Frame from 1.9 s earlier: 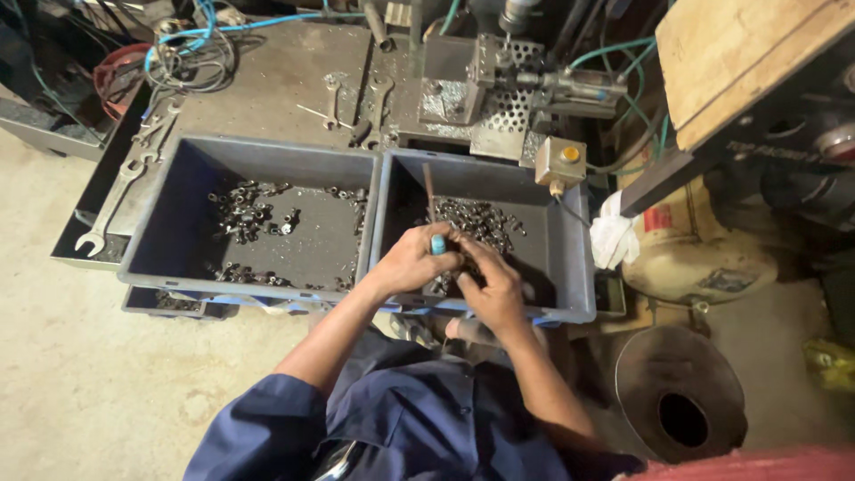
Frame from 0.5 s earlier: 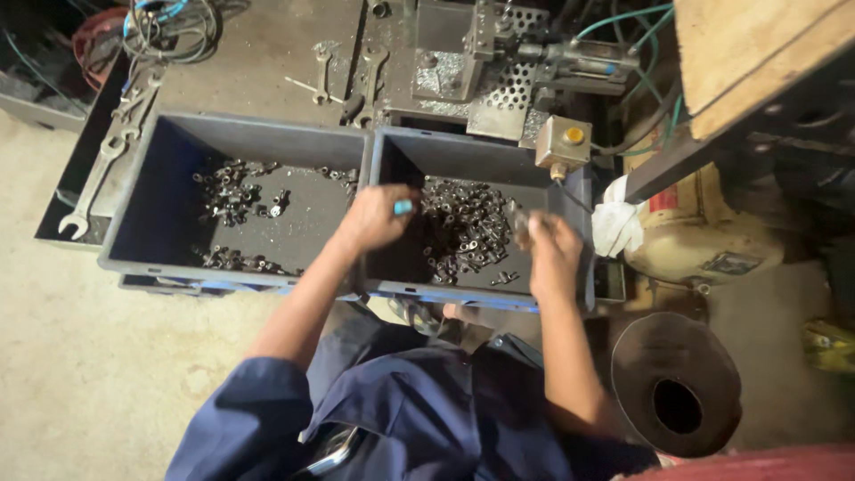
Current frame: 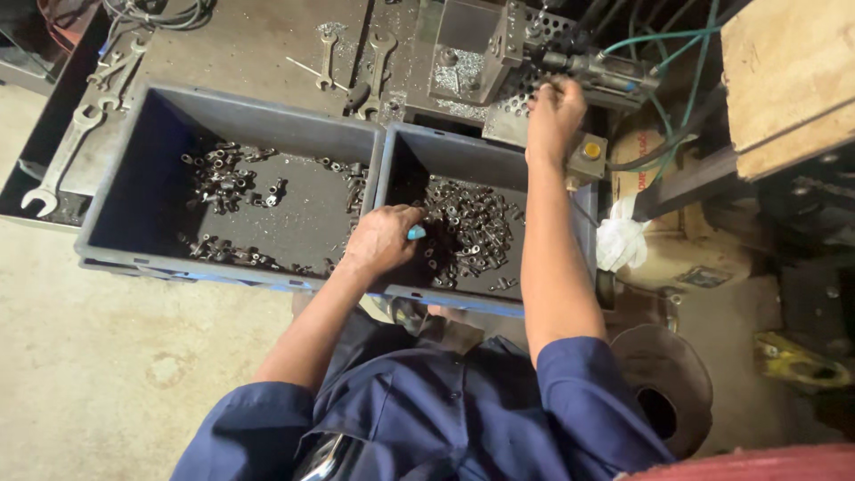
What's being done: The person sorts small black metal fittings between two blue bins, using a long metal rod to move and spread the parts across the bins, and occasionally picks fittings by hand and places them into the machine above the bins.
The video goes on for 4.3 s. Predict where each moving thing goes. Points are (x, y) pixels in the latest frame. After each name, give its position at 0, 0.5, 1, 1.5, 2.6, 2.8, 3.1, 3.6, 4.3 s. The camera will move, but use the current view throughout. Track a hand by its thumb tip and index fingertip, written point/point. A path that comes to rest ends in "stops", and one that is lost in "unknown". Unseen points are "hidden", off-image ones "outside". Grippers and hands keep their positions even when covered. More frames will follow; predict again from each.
long metal rod with blue handle: (414, 232) (417, 235) (417, 235) (417, 233) (345, 184) (293, 145) (284, 148) (240, 147) (246, 142)
small dark metal fitting: (546, 83) (544, 80) (533, 70) hidden hidden hidden hidden hidden hidden
left hand: (412, 238)/(419, 216) (412, 239)/(423, 214) (414, 240)/(422, 219) (415, 238)/(424, 218) (340, 194)/(344, 169) (293, 189)/(293, 181) (278, 190)/(278, 198) (267, 189)/(263, 193) (294, 179)/(284, 169)
right hand: (545, 77)/(546, 70) (548, 81)/(550, 78) (543, 62)/(548, 63) (552, 102)/(558, 83) (526, 250)/(535, 231) (521, 271)/(529, 258) (520, 271)/(529, 258) (524, 270)/(536, 255) (518, 245)/(541, 213)

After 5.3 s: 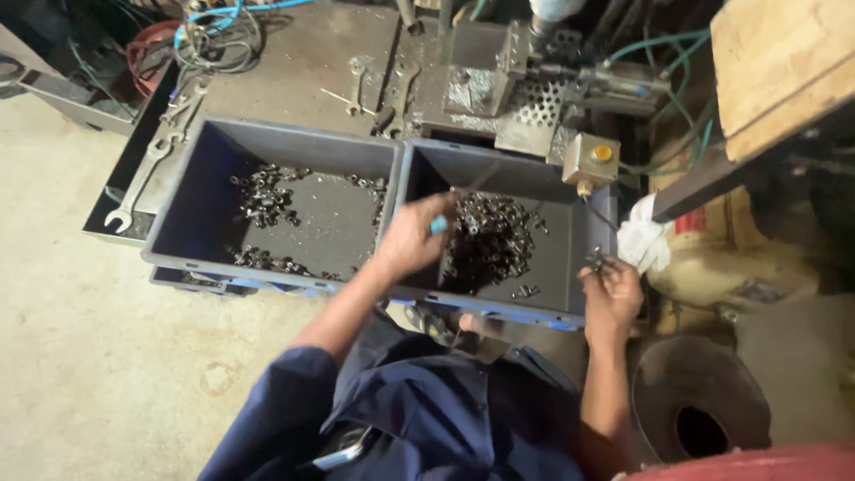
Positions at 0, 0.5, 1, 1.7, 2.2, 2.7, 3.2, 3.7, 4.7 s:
long metal rod with blue handle: (454, 207) (515, 80) (535, 74) (440, 221) (443, 222) (442, 222) (443, 215) (298, 148) (240, 182)
small dark metal fitting: (596, 262) (584, 260) (580, 261) (540, 116) hidden hidden hidden hidden hidden
left hand: (448, 227)/(457, 200) (495, 77)/(493, 75) (507, 78)/(511, 70) (437, 227)/(448, 205) (440, 229)/(447, 207) (441, 229)/(448, 208) (440, 223)/(450, 201) (300, 184)/(298, 177) (263, 204)/(254, 205)
right hand: (584, 270)/(602, 257) (583, 272)/(594, 265) (586, 275)/(591, 268) (556, 111)/(557, 107) (548, 64)/(553, 61) (598, 169)/(617, 144) (561, 194)/(574, 200) (541, 273)/(560, 250) (533, 273)/(548, 251)

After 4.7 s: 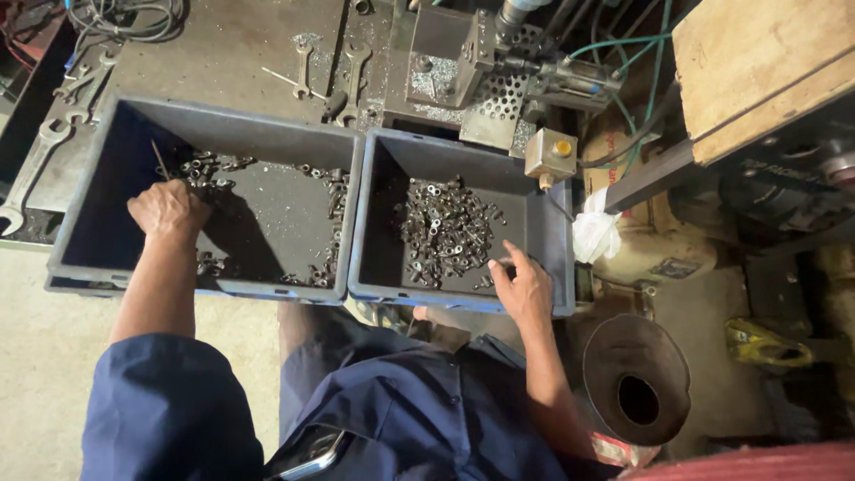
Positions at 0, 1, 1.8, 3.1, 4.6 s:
long metal rod with blue handle: (164, 171) (255, 187) (405, 232) (391, 227) (309, 175)
small dark metal fitting: hidden hidden (526, 254) (507, 172) hidden
left hand: (195, 197)/(184, 197) (280, 195)/(286, 192) (420, 243)/(420, 219) (396, 233)/(399, 217) (322, 175)/(321, 156)
right hand: (492, 262)/(505, 241) (471, 254)/(492, 219) (531, 259)/(529, 248) (521, 179)/(519, 172) (534, 178)/(567, 141)

